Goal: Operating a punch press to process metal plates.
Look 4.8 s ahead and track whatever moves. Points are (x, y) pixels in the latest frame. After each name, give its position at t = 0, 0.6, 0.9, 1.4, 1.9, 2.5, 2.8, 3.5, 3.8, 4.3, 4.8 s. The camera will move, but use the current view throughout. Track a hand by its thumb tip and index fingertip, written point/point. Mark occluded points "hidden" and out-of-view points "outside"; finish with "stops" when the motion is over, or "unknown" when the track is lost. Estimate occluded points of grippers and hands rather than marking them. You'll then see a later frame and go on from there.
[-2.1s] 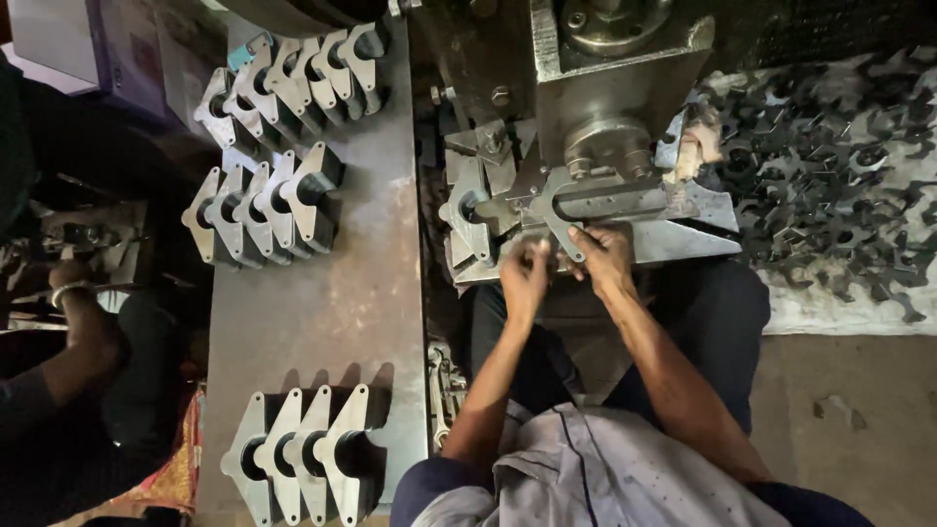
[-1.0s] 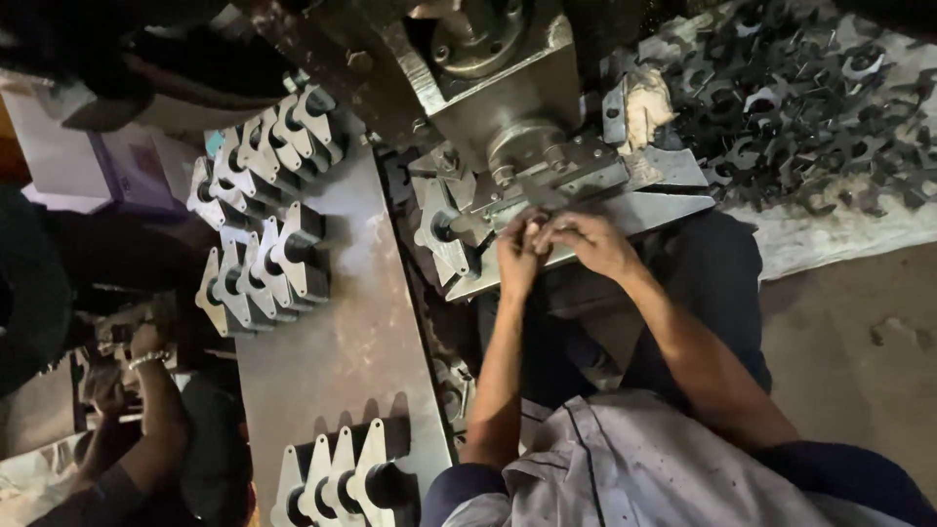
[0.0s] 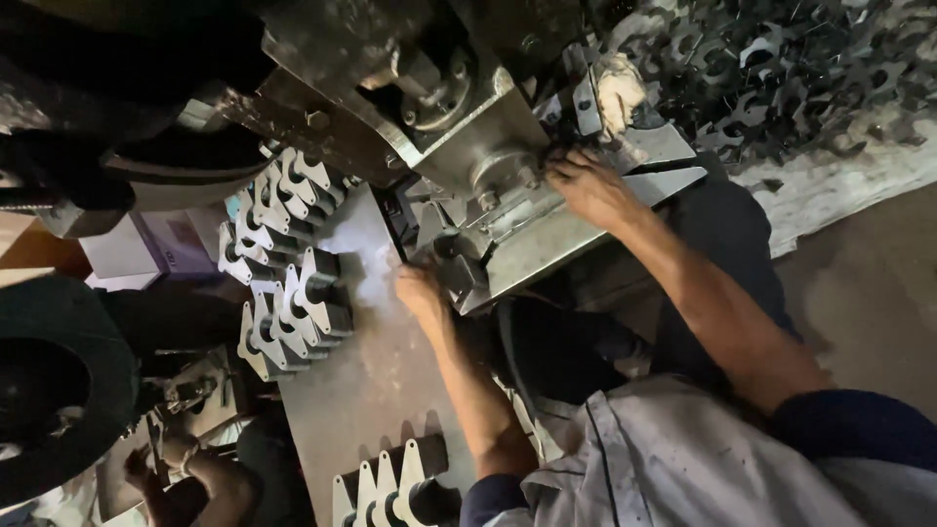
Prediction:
notched flat metal plate: (441, 253) (526, 222) (521, 215) (517, 219) (533, 209) (537, 189) (536, 188) (551, 167) (587, 169) hidden hidden
notched flat metal plate: hidden (434, 249) (434, 249) (434, 249) (434, 249) (434, 249) (434, 249) (439, 257) (480, 254) (516, 217) (514, 211)
left hand: (425, 257)/(420, 272) (508, 211)/(511, 239) (506, 201)/(509, 217) (548, 298)/(545, 286) (509, 221)/(505, 202) (520, 267)/(519, 251) (469, 274)/(454, 262) (432, 250)/(422, 268) (475, 265)/(464, 264) (506, 211)/(509, 222) (531, 274)/(529, 272)
right hand: (561, 185)/(550, 168) (568, 217)/(561, 228) (542, 221)/(543, 232) (540, 220)/(538, 228) (562, 191)/(551, 198) (563, 217)/(539, 218) (561, 214)/(542, 214) (558, 182)/(548, 167) (600, 156)/(595, 152) (544, 237)/(543, 245) (541, 228)/(541, 239)

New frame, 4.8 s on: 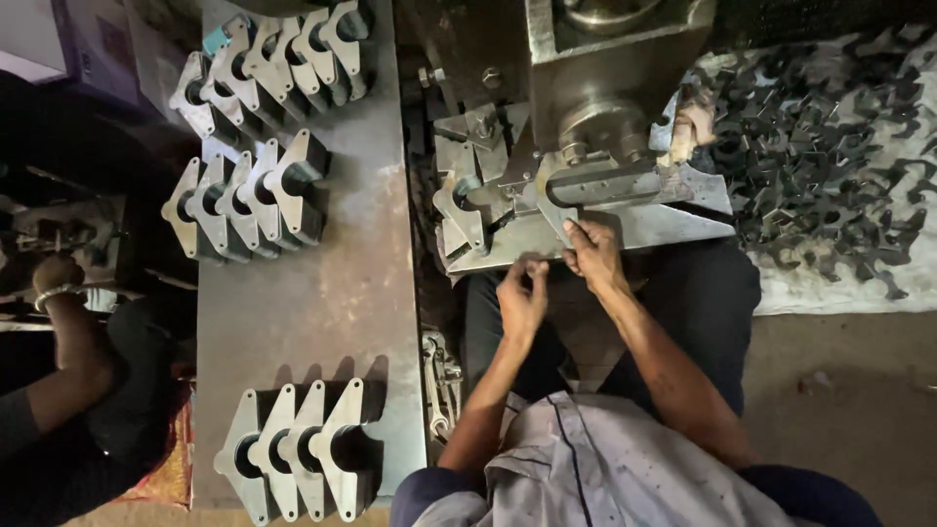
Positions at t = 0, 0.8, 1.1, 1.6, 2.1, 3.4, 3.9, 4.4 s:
notched flat metal plate: (546, 198) (550, 218) (575, 192) (586, 182) (606, 184) hidden hidden hidden
notched flat metal plate: (454, 202) (454, 202) (454, 202) (454, 202) (442, 216) (570, 201) (571, 197) (590, 186)
left hand: (542, 264)/(538, 261) (537, 214)/(536, 220) (559, 239)/(564, 230) (482, 223)/(465, 214) (438, 215)/(424, 220) (560, 229)/(546, 201) (549, 217)/(557, 208) (516, 247)/(521, 244)
right hand: (566, 225)/(560, 235) (620, 213)/(599, 203) (573, 235)/(564, 232) (583, 214)/(578, 208) (620, 195)/(609, 180) (640, 185)/(586, 223) (573, 241)/(568, 240) (597, 225)/(581, 218)

